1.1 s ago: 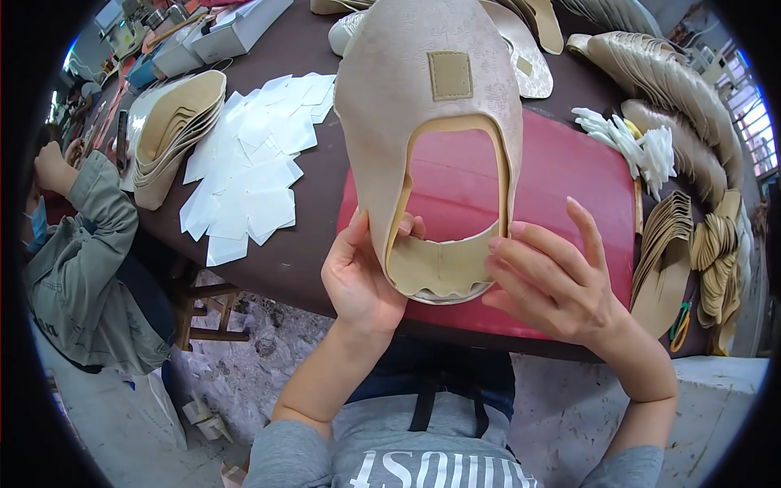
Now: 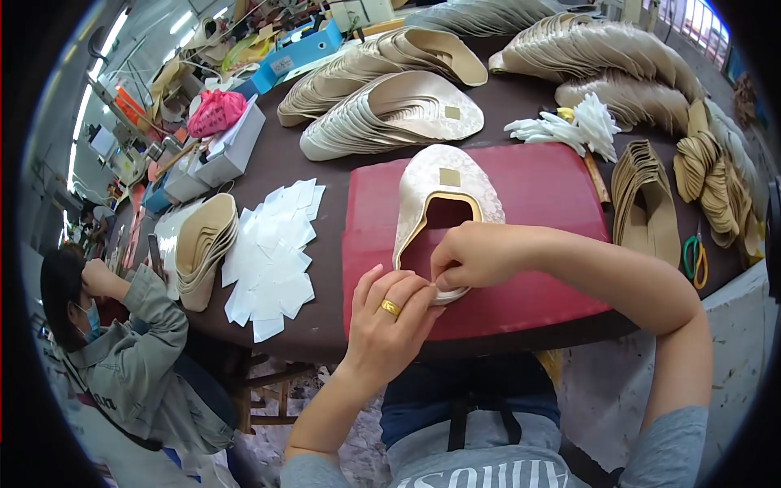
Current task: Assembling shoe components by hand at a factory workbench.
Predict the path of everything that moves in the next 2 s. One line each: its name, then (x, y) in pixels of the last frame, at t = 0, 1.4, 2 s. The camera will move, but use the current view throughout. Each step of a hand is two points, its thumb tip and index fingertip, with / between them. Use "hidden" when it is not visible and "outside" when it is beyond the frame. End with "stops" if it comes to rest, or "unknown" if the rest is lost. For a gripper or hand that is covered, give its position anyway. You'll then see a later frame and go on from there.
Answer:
cream satin shoe upper with tan lining: (447, 201) (472, 258) (460, 252)
left hand: (433, 304)/(433, 286) (384, 280)/(409, 261) (469, 323)/(473, 309)
right hand: (446, 282)/(450, 286) (564, 209)/(568, 206) (491, 295)/(494, 279)

